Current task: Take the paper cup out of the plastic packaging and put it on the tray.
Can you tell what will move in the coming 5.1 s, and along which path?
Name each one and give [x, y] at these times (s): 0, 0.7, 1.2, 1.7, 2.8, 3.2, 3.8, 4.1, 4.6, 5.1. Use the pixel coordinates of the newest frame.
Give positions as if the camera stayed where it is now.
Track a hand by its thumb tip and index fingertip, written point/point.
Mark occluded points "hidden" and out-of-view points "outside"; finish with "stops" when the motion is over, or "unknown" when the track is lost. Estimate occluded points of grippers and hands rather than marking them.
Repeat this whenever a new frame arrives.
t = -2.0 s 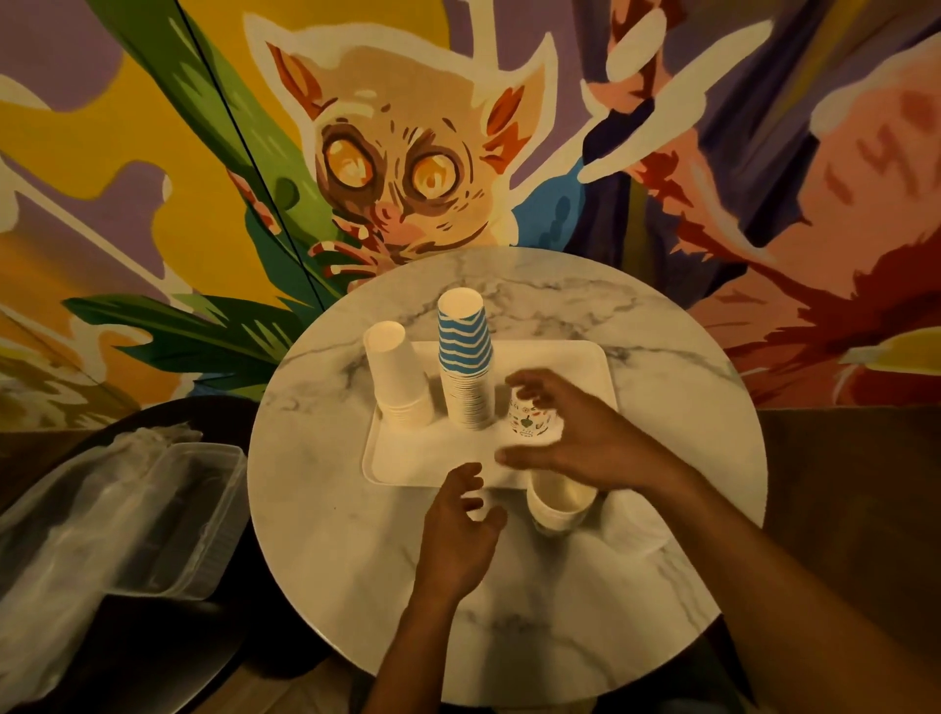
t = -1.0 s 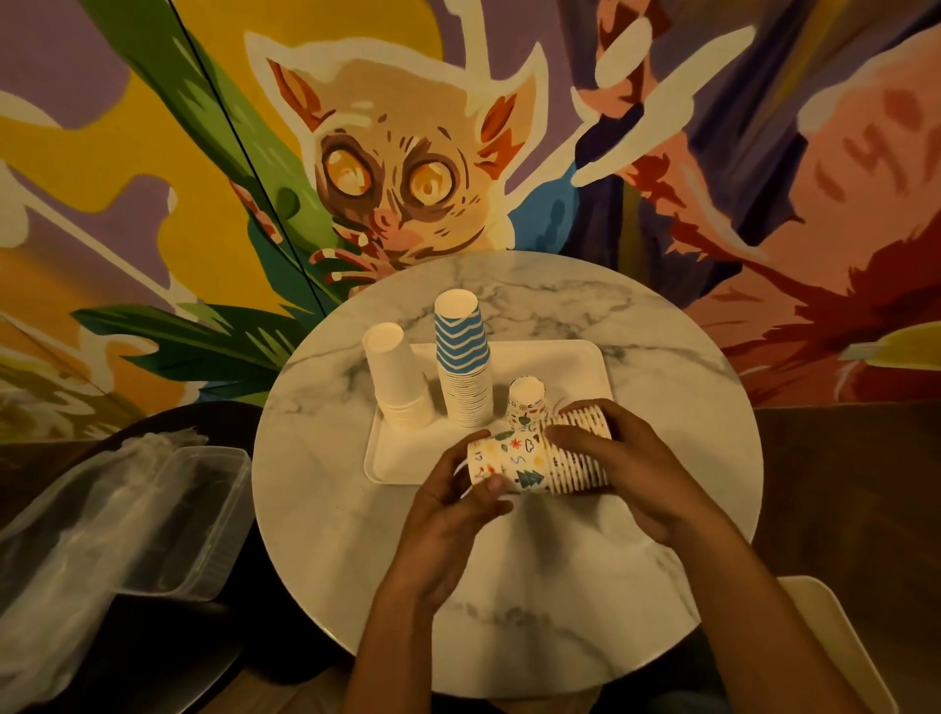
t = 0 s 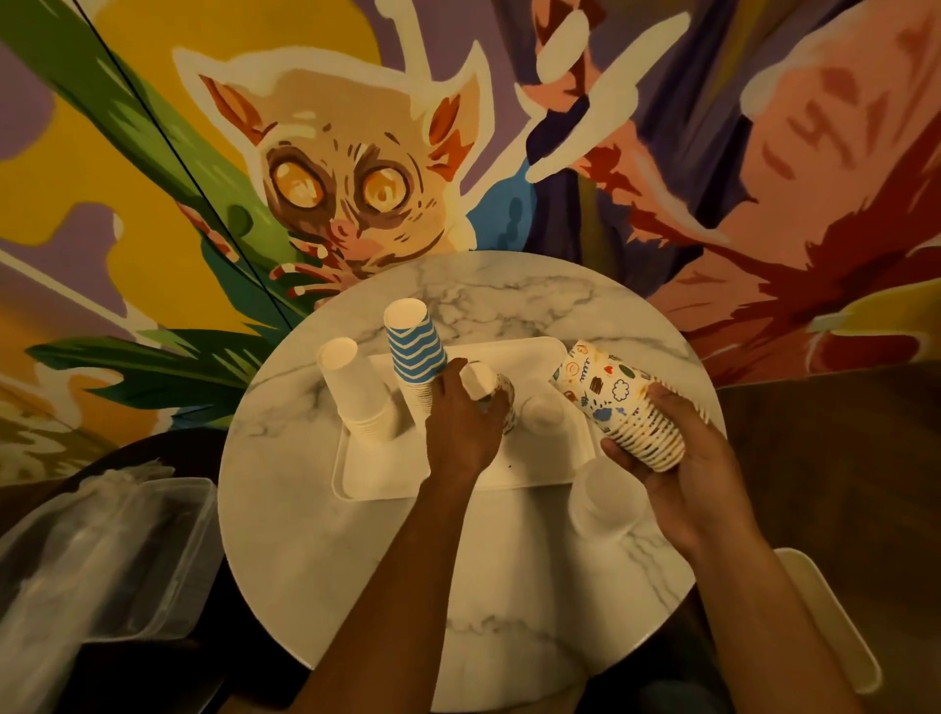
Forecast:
stack of patterned paper cups: [625, 405] [603, 417] [585, 447] [620, 421] [607, 433] [645, 415] [611, 418] [596, 429] [648, 409] [643, 413]
patterned paper cup: [484, 393] [496, 408] hidden hidden hidden hidden hidden hidden hidden hidden
patterned paper cup: [593, 383] [572, 398] [494, 422] [490, 393] hidden hidden hidden hidden hidden hidden
patterned paper cup: hidden hidden [559, 440] [591, 401] [551, 401] [499, 389] [501, 410] [501, 410] [501, 410] hidden
patterned paper cup: hidden hidden hidden hidden hidden [625, 393] [586, 403] [567, 415] [506, 341] [496, 405]
left hand: [504, 392]/[473, 364] [508, 389]/[498, 379] [467, 406]/[475, 400] [506, 395]/[472, 366] [529, 392]/[519, 370] [507, 376]/[481, 340] [523, 358]/[513, 360] [547, 400]/[551, 370] [511, 342]/[511, 305] [511, 405]/[515, 371]
right hand: [654, 394]/[638, 381] [633, 406]/[617, 392] [588, 429]/[579, 417] [643, 409]/[631, 395] [621, 412]/[601, 406] [662, 398]/[669, 390] [630, 425]/[627, 391] [609, 435]/[603, 399] [659, 411]/[668, 392] [662, 416]/[666, 391]

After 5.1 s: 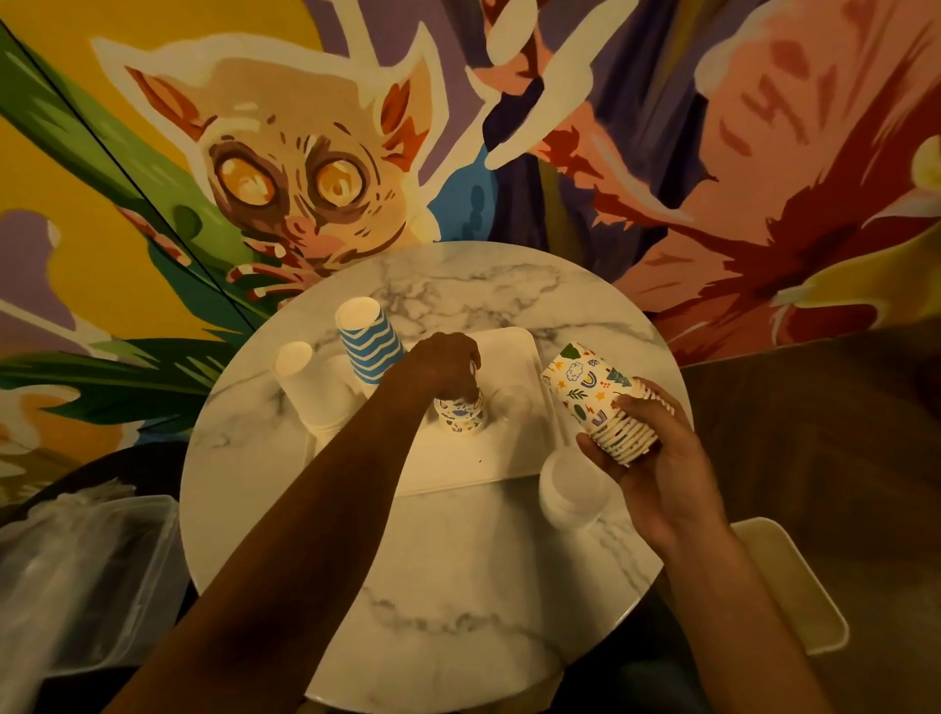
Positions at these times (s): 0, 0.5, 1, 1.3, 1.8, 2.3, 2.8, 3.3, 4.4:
stack of patterned paper cups: [601, 402] [577, 404] [590, 411] [596, 402] [600, 402] [600, 404] [579, 403] [596, 407] [578, 403]
patterned paper cup: [584, 383] [552, 388] [524, 365] [474, 336] [461, 398] [463, 401] [462, 396] [462, 396] hidden
patterned paper cup: hidden hidden hidden [575, 386] [579, 385] [578, 387] [561, 387] [517, 349] [460, 394]
patterned paper cup: hidden hidden hidden hidden hidden hidden hidden [583, 393] [564, 389]
left hand: [475, 400]/[478, 365] [546, 322]/[548, 298] [514, 369]/[539, 338] [482, 337]/[491, 306] [470, 399]/[480, 365] [469, 410]/[478, 371] [556, 340]/[567, 328] [510, 346]/[523, 322] [504, 319]/[486, 314]
right hand: [617, 405]/[624, 378] [594, 411]/[592, 379] [596, 409]/[593, 377] [602, 401]/[616, 379] [606, 399]/[622, 377] [605, 403]/[620, 379] [606, 391]/[596, 379] [616, 389]/[609, 380] [613, 393]/[595, 381]

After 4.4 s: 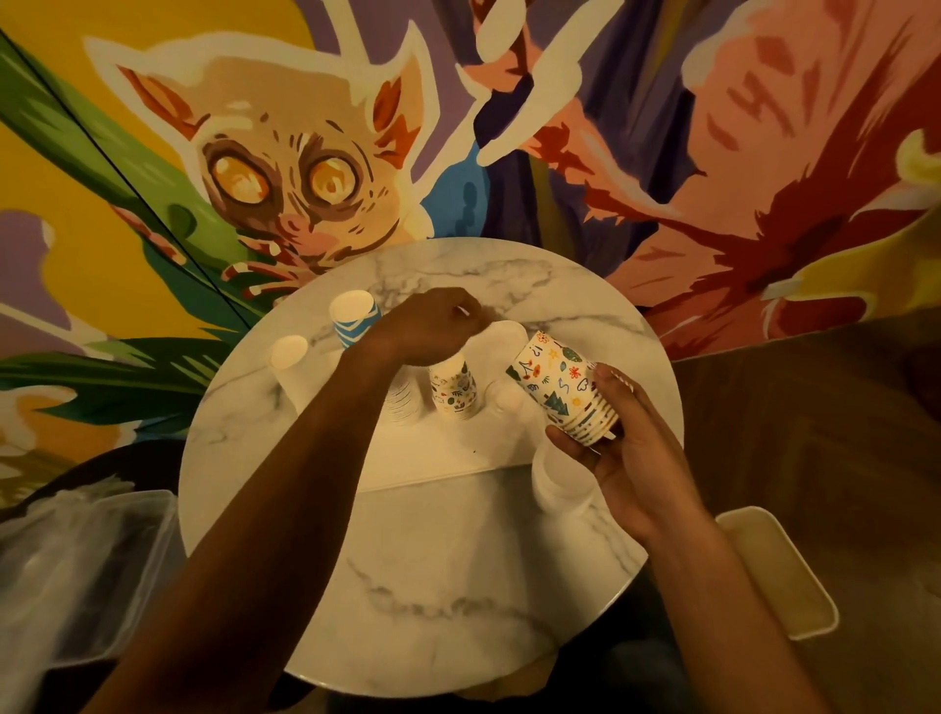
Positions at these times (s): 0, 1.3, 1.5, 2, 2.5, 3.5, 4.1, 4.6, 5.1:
patterned paper cup: [551, 374] [444, 365] [452, 385] [449, 388] hidden hidden hidden hidden hidden
patterned paper cup: hidden [566, 374] [563, 375] [542, 380] [512, 355] [450, 377] [450, 385] [450, 385] hidden
patterned paper cup: hidden hidden hidden hidden [561, 391] [564, 372] [543, 376] [459, 328] [448, 379]
left hand: [495, 310]/[478, 306] [457, 365]/[449, 329] [462, 370]/[454, 334] [525, 298]/[519, 318] [505, 342]/[515, 322] [480, 342]/[458, 312] [528, 359]/[543, 338] [468, 323]/[461, 287] [466, 363]/[454, 325]
right hand: [599, 377]/[583, 368] [598, 387]/[600, 370] [598, 387]/[597, 370] [585, 389]/[582, 369] [589, 392]/[588, 366] [599, 378]/[605, 355] [574, 398]/[576, 360] [590, 389]/[605, 358] [588, 390]/[603, 358]

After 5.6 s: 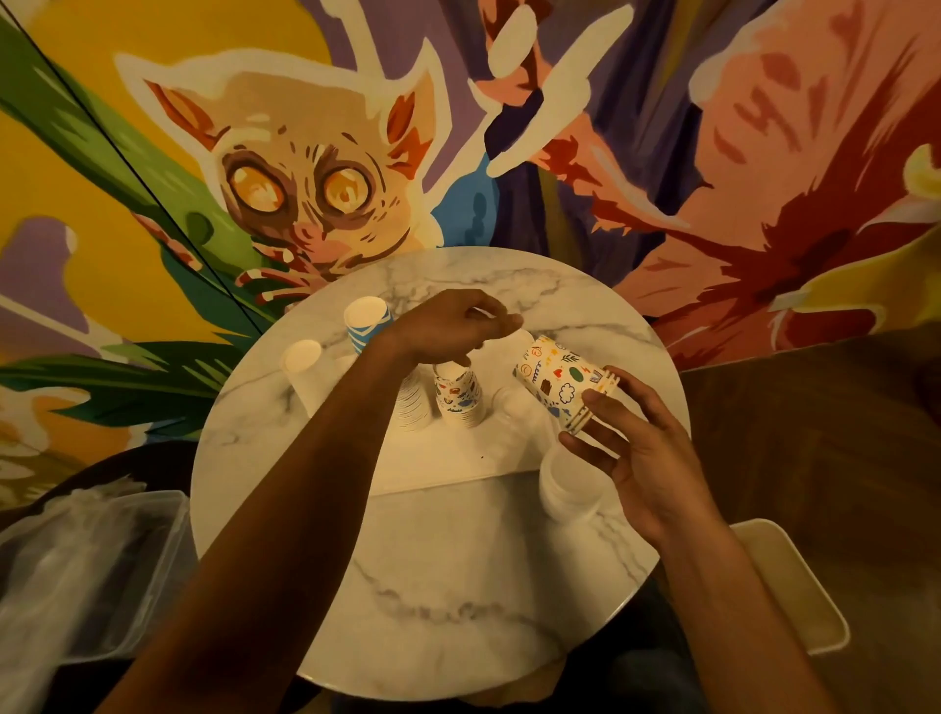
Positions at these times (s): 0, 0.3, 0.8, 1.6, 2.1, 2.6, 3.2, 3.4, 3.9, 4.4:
stack of patterned paper cups: [566, 383] [560, 388] [586, 378] [573, 383] [556, 384] [592, 379] [580, 367] [561, 352] [478, 333] [453, 360]
patterned paper cup: [557, 377] [549, 379] [463, 333] [460, 383] [457, 381] [457, 381] hidden hidden hidden hidden
patterned paper cup: hidden hidden [581, 374] [568, 378] [547, 379] [487, 328] [460, 379] [458, 379] [458, 379] hidden
left hand: [520, 316]/[504, 310] [532, 366]/[546, 341] [470, 330]/[459, 294] [472, 385]/[464, 342] [536, 323]/[533, 326] [487, 305]/[479, 289] [480, 367]/[464, 331] [465, 340]/[455, 308] [424, 416]/[421, 394] [444, 468]/[443, 451]
right hand: [591, 398]/[601, 364] [579, 403]/[584, 363] [601, 395]/[615, 362] [591, 397]/[602, 364] [583, 397]/[589, 363] [585, 405]/[602, 381] [561, 397]/[581, 366] [538, 383]/[564, 347] [467, 370]/[489, 317] [451, 394]/[460, 340]

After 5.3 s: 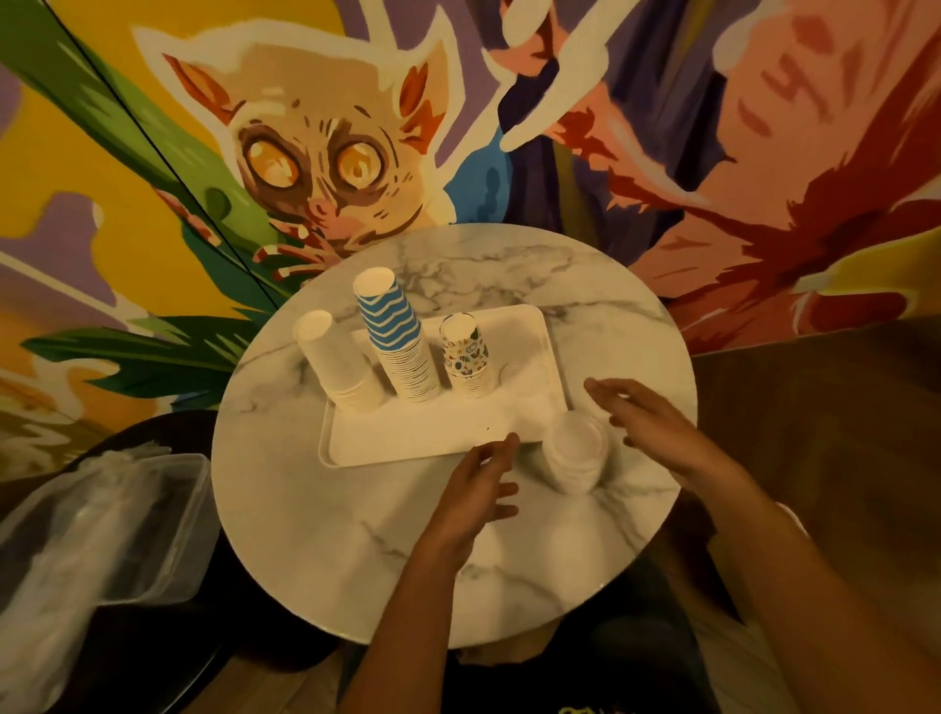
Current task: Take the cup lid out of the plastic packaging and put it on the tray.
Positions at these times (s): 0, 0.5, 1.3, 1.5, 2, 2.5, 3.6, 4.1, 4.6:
stack of translucent cup lids: [575, 450] [574, 448] [558, 453] [551, 438] [567, 392] [611, 356] [625, 323] [632, 323] [621, 338]
translucent cup lid: hidden hidden hidden hidden hidden [616, 328] [631, 291] [639, 290] [630, 280]
left hand: [515, 436]/[513, 444] [568, 441]/[552, 443] [545, 445]/[548, 443] [534, 422]/[539, 428] [553, 376]/[550, 382] [609, 336]/[596, 345] [666, 300]/[605, 267] [682, 298]/[611, 275] [657, 308]/[591, 277]
right hand: [589, 381]/[591, 384] [545, 495]/[572, 425] [528, 494]/[560, 428] [530, 482]/[556, 413] [546, 436]/[564, 366] [597, 389]/[609, 325] [624, 364]/[612, 309] [621, 357]/[617, 307] [613, 362]/[613, 309]

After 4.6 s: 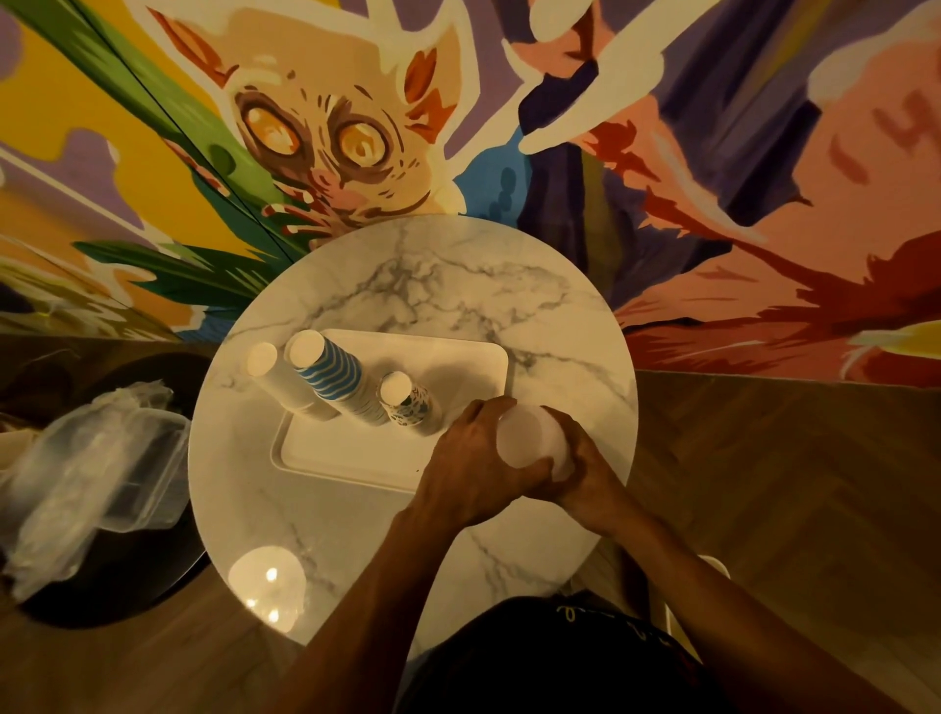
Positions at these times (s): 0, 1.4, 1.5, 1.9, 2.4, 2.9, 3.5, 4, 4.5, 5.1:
stack of translucent cup lids: [541, 446] [570, 455] [568, 457] [562, 460] [553, 447] [551, 446] [549, 453] [560, 464] [577, 471] [570, 452]
translucent cup lid: [526, 436] [464, 428] [465, 426] [465, 426] [465, 422] [466, 418] [466, 418] hidden hidden hidden
translucent cup lid: hidden [569, 452] [567, 455] [561, 457] [552, 445] [547, 441] [530, 436] [466, 424] [464, 420] hidden
left hand: [552, 463]/[512, 396] [494, 449]/[454, 410] [494, 445]/[453, 405] [494, 443]/[460, 400] [514, 398]/[493, 378] [564, 466]/[551, 397] [553, 465]/[534, 398] [502, 441]/[461, 391] [502, 444]/[464, 394] [537, 418]/[508, 395]
right hand: [514, 480]/[537, 421] [542, 490]/[571, 424] [540, 493]/[568, 426] [535, 496]/[563, 427] [524, 480]/[554, 416] [514, 478]/[544, 418] [518, 494]/[541, 427] [531, 491]/[556, 429] [550, 499]/[570, 438] [541, 478]/[561, 418]

